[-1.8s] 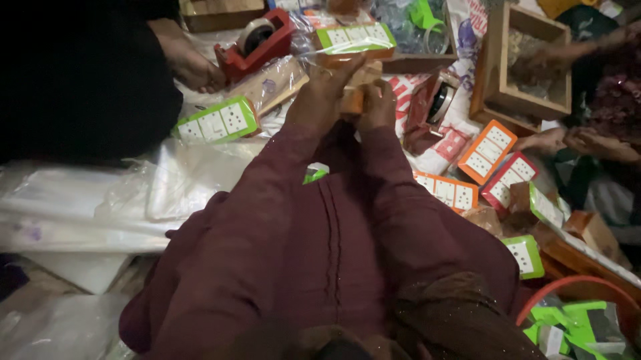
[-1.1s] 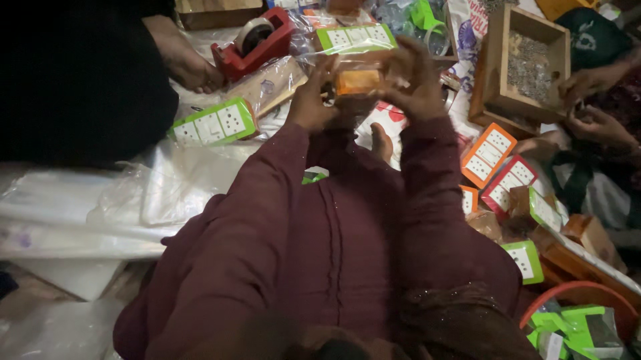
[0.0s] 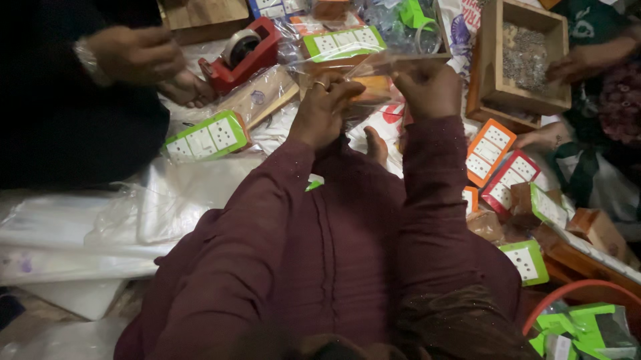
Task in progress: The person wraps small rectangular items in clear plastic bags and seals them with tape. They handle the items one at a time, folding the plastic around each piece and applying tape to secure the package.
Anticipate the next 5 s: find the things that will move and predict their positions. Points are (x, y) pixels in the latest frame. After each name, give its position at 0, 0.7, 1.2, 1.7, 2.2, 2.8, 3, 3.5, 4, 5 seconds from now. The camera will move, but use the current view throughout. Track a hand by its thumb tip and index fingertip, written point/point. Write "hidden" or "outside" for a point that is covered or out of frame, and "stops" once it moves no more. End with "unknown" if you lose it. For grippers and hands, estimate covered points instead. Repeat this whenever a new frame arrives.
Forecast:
orange wooden switch box in clear plastic bag: (369, 90) (352, 95) (348, 87) (356, 85) (346, 94) (343, 95) (342, 86) (343, 92) (348, 91) (351, 88)
dark red tape dispenser: (428, 106) (428, 106) (428, 106) (428, 106) (428, 106) (428, 106) (428, 106) (428, 106) (428, 105) (395, 102)
left hand: (345, 106)/(358, 89) (365, 99)/(361, 73) (334, 94)/(337, 50) (339, 106)/(349, 79) (345, 94)/(338, 89) (338, 89)/(303, 40) (330, 87)/(302, 33) (339, 97)/(344, 41) (349, 101)/(349, 54) (347, 95)/(351, 52)
right hand: (398, 74)/(409, 69) (359, 83)/(366, 81) (341, 105)/(350, 100) (379, 91)/(376, 75) (358, 93)/(358, 78) (353, 95)/(350, 81) (348, 105)/(345, 82) (354, 94)/(355, 90) (412, 123)/(428, 128) (421, 112)/(423, 112)

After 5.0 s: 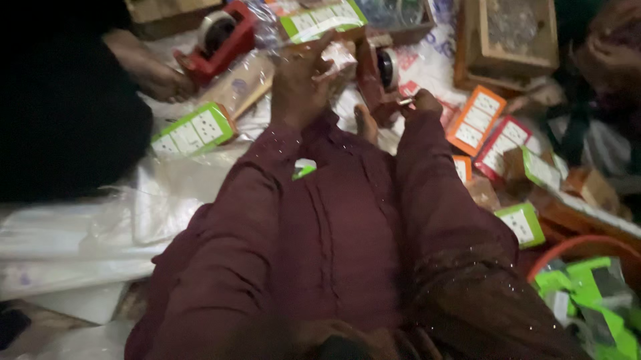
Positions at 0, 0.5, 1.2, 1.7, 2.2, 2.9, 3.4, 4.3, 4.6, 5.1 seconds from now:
orange wooden switch box in clear plastic bag: (333, 66) (334, 64) (334, 66) (338, 72) (328, 67) (328, 67) (331, 66) (332, 60) (318, 59) (300, 107)
left hand: (329, 75)/(329, 28) (332, 76)/(329, 30) (337, 78)/(336, 35) (343, 82)/(345, 43) (332, 76)/(327, 36) (339, 75)/(311, 15) (347, 70)/(310, 13) (333, 75)/(301, 15) (324, 72)/(277, 18) (322, 103)/(324, 44)
right hand: (408, 86)/(410, 86) (406, 99)/(410, 99) (387, 59)/(385, 56) (347, 63)/(357, 80) (334, 91)/(351, 93) (399, 111)/(412, 108) (384, 102)/(389, 100) (334, 70)/(340, 79) (359, 77)/(366, 80) (400, 99)/(406, 94)

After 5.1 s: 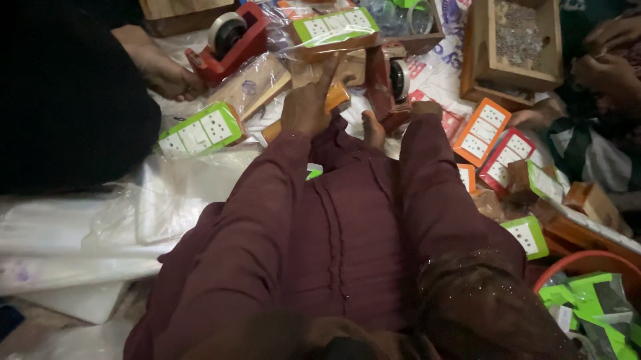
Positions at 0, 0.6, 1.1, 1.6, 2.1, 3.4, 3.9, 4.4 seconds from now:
orange wooden switch box in clear plastic bag: (309, 110) (314, 112) (321, 108) (330, 95) (303, 102) (345, 87) (346, 88) (338, 85)
left hand: (331, 107)/(336, 49) (345, 108)/(333, 49) (342, 100)/(332, 49) (341, 100)/(318, 40) (314, 116)/(282, 58) (349, 99)/(319, 46) (334, 108)/(311, 51) (332, 105)/(294, 47)
right hand: (406, 107)/(412, 102) (398, 140)/(408, 131) (340, 91)/(341, 95) (334, 92)/(340, 105) (392, 92)/(400, 94) (404, 127)/(410, 124) (343, 94)/(349, 94) (324, 97)/(329, 107)

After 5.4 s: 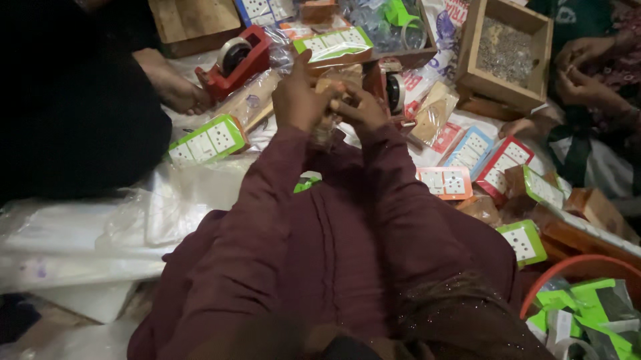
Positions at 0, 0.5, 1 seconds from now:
orange wooden switch box in clear plastic bag: (333, 104) (342, 99) (354, 101)
left hand: (339, 91)/(306, 47) (346, 130)/(339, 51) (367, 121)/(347, 49)
right hand: (335, 103)/(331, 79) (356, 89)/(353, 74) (367, 85)/(358, 76)

